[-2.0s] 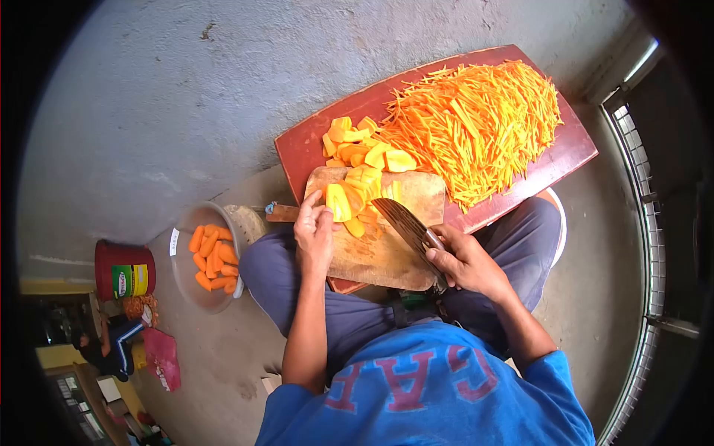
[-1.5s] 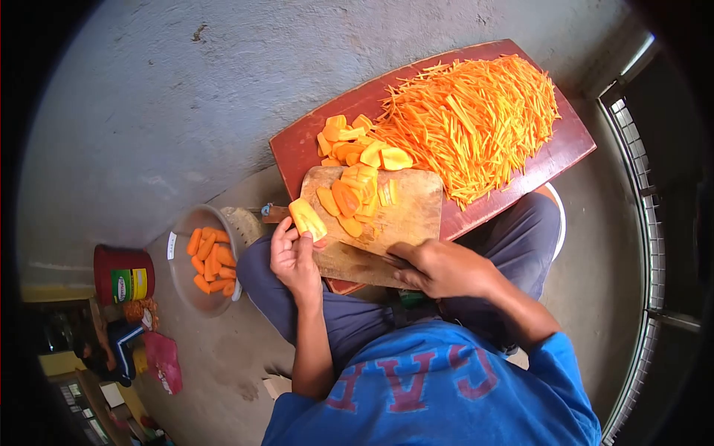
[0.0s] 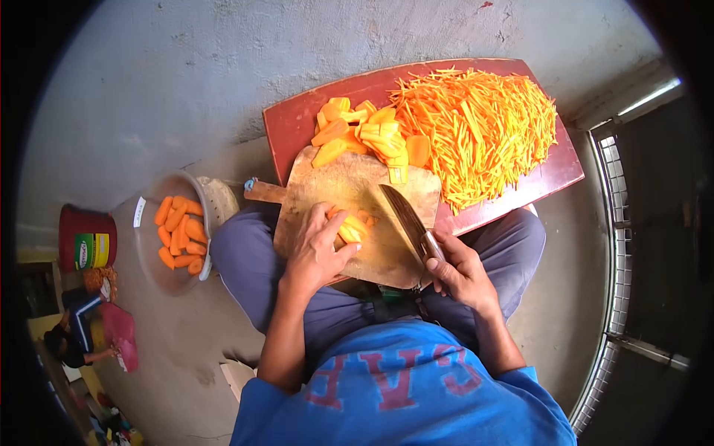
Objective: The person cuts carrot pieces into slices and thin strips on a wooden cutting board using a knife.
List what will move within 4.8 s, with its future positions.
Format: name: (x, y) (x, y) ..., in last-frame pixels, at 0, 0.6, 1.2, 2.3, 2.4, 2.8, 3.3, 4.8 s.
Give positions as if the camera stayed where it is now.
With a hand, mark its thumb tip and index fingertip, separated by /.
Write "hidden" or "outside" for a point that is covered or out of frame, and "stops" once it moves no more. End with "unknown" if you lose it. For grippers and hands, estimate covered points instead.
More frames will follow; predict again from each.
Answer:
kitchen knife: (414, 227) (415, 209) (394, 252) (380, 243) (369, 230) (375, 241) (363, 232) (364, 236)
left hand: (353, 248)/(344, 214) (362, 253)/(353, 222) (370, 249)/(367, 221) (366, 246)/(362, 224) (366, 248)/(363, 224) (365, 247)/(363, 225) (362, 246)/(360, 230) (351, 250)/(358, 236)
right hand: (424, 261)/(420, 236) (429, 236)/(423, 217) (405, 285)/(407, 247) (394, 274)/(393, 251) (382, 262)/(381, 237) (389, 272)/(388, 246) (379, 267)/(378, 242) (382, 271)/(379, 245)

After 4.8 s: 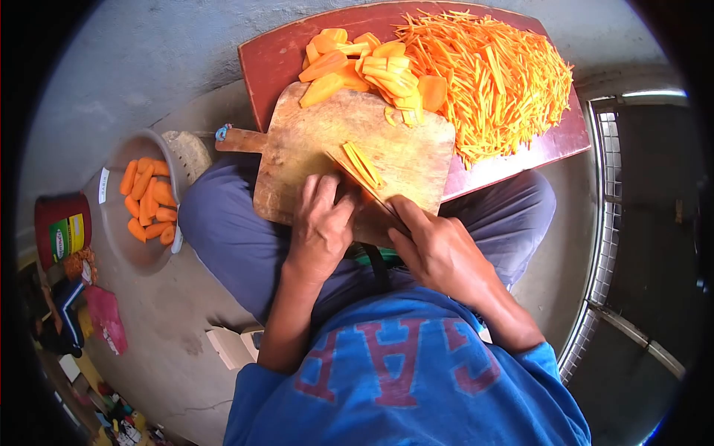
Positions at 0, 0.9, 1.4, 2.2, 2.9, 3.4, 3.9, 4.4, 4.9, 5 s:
kitchen knife: (371, 194) (374, 203) (379, 217) (367, 205) (361, 203) (386, 198) (404, 221) (392, 194) (425, 197) (423, 213)
stack of carrot slices: (358, 169) (359, 168) (355, 170) (355, 171) (355, 171) (355, 160) (355, 160) (354, 162) (405, 141) (405, 141)
left hand: (349, 208)/(358, 191) (343, 211)/(353, 198) (341, 209)/(355, 190) (339, 209)/(347, 200) (338, 208)/(345, 201) (333, 192)/(339, 189) (364, 168)/(374, 128) (350, 121)/(346, 101) (411, 107)/(421, 81) (415, 107)/(430, 80)
right hand: (393, 238)/(390, 205) (397, 247)/(394, 215) (397, 255)/(398, 224) (388, 247)/(386, 216) (389, 246)/(385, 218) (412, 245)/(409, 212) (419, 260)/(413, 226) (417, 232)/(409, 205) (449, 241)/(443, 210) (441, 254)/(437, 217)

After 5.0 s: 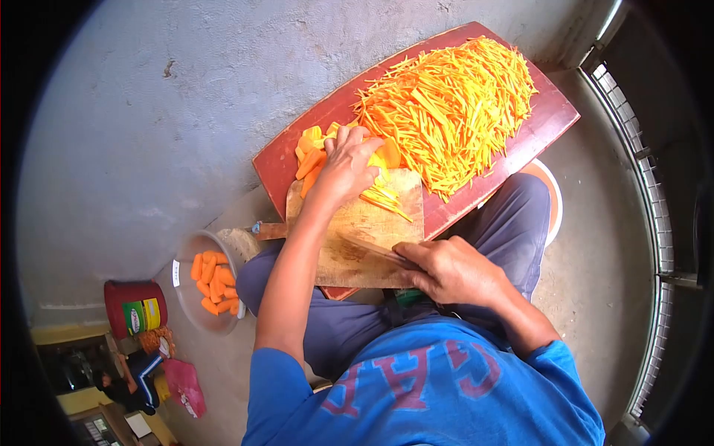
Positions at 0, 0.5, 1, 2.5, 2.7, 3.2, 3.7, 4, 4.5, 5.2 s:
kitchen knife: (385, 253) (398, 245) (402, 254) (363, 253) (347, 243) (359, 250) (359, 251) (362, 255) stops
short stack of carrot slices: hidden (386, 153) (346, 238) stops
left hand: (376, 171)/(379, 145) (390, 157)/(383, 140) (341, 238)/(329, 225) (354, 253)/(348, 237) (351, 255)/(346, 239) stops
right hand: (409, 281)/(399, 253) (420, 276)/(417, 249) (430, 283)/(423, 257) (385, 281)/(383, 260) (370, 272)/(368, 252) (384, 278)/(376, 255) (382, 280)/(376, 257) (382, 282)/(376, 259) (383, 284)/(379, 261) (385, 288)/(379, 265)

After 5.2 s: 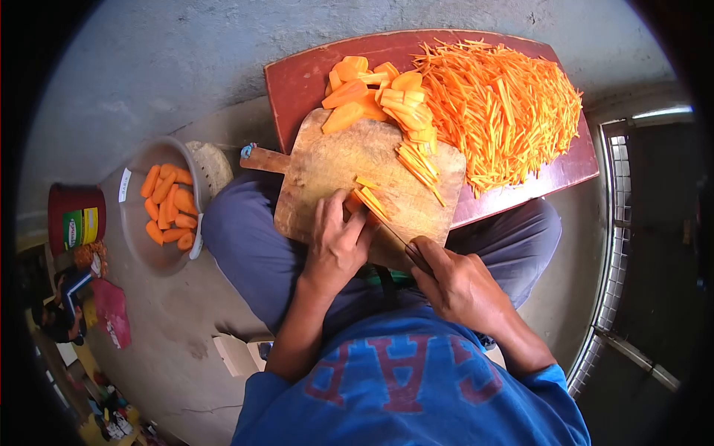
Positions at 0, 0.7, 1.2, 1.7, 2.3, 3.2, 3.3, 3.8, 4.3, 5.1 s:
kitchen knife: (397, 236) (385, 224) (390, 233) (396, 239) (379, 231) (372, 228) (382, 236) (386, 245) (372, 231) (394, 241)
left hand: (369, 223)/(367, 204) (366, 224)/(365, 206) (358, 225)/(364, 208) (357, 226)/(361, 207) (357, 224)/(362, 205) (349, 228)/(357, 215) (349, 228)/(358, 217) (347, 229)/(355, 219) (345, 228)/(357, 216) (352, 219)/(351, 205)
right hand: (416, 278)/(415, 249) (406, 263)/(407, 238) (408, 273)/(409, 245) (411, 277)/(413, 251) (401, 271)/(403, 247) (392, 264)/(396, 245) (402, 272)/(406, 253) (405, 280)/(406, 258) (393, 269)/(393, 249) (408, 277)/(410, 255)

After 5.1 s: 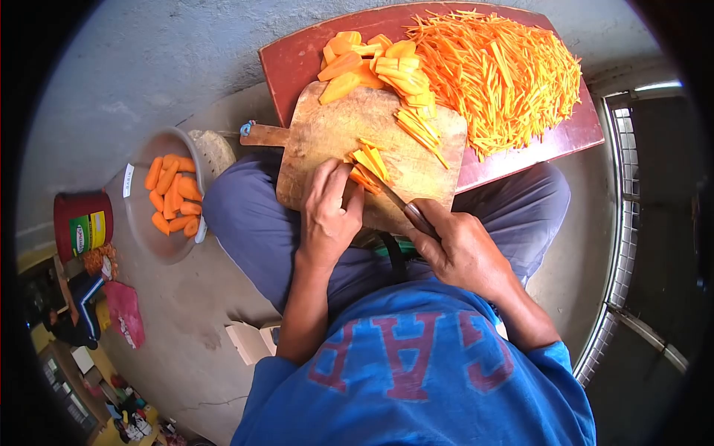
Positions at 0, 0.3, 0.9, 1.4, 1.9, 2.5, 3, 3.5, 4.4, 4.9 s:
kitchen knife: (397, 201) (392, 199) (376, 193) (374, 188) (399, 200) (434, 151) (421, 183) (427, 185) (424, 175) (402, 191)
stack of carrot slices: (418, 130) (418, 130) (418, 130) (418, 130) (418, 130) (435, 118) (449, 108) (449, 108) hidden hidden
short stack of carrot slices: (367, 168) (366, 167) (365, 167) (369, 164) (369, 162) (419, 119) (427, 124) stops
tapered carrot piece: (339, 66) (339, 66) (339, 66) (339, 66) (339, 66) (339, 66) (339, 67) (339, 67) (365, 176) (366, 181)
left hand: (354, 184)/(352, 170) (354, 188)/(357, 176) (349, 191)/(354, 183) (347, 189)/(352, 179) (331, 163)/(334, 148) (341, 159)/(341, 143) (357, 58)/(371, 31) (347, 86)/(332, 52) (361, 183)/(348, 158) (381, 202)/(376, 174)
right hand: (414, 237)/(414, 215) (410, 233)/(411, 212) (397, 230)/(398, 208) (393, 226)/(401, 209) (419, 235)/(422, 218) (450, 178)/(451, 163) (441, 223)/(438, 198) (442, 222)/(444, 202) (437, 208)/(440, 192) (424, 236)/(423, 203)

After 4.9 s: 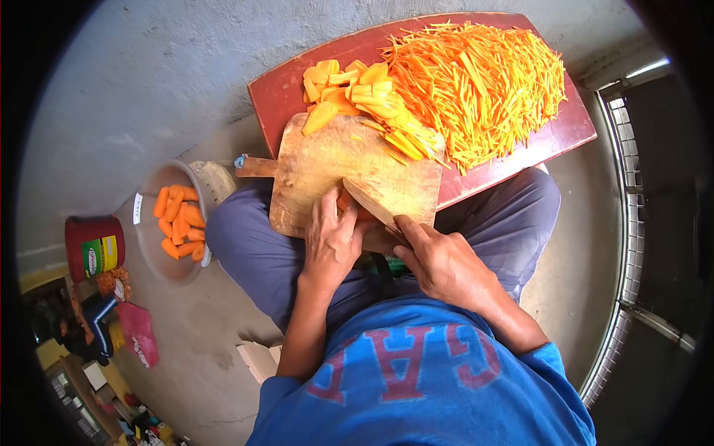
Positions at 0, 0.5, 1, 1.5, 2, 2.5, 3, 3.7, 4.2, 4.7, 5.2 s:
kitchen knife: (378, 213) (364, 197) (369, 201) (383, 218) (375, 213) (361, 203) (364, 215) (357, 208) (364, 221) (371, 230) (356, 223)
left hand: (365, 223)/(357, 198) (367, 222)/(357, 200) (366, 220)/(357, 193) (366, 221)/(358, 197) (366, 221)/(358, 196) (364, 223)/(357, 202) (359, 224)/(357, 203) (350, 226)/(356, 210) (350, 226)/(354, 213) (346, 226)/(350, 212) (338, 232)/(341, 229)
right hand: (401, 254)/(400, 222) (383, 235)/(391, 219) (392, 236)/(396, 219) (399, 250)/(406, 234) (396, 250)/(404, 234) (383, 240)/(382, 220) (388, 254)/(391, 234) (375, 241)/(374, 222) (383, 254)/(390, 238) (390, 262)/(392, 239) (378, 258)/(381, 237)

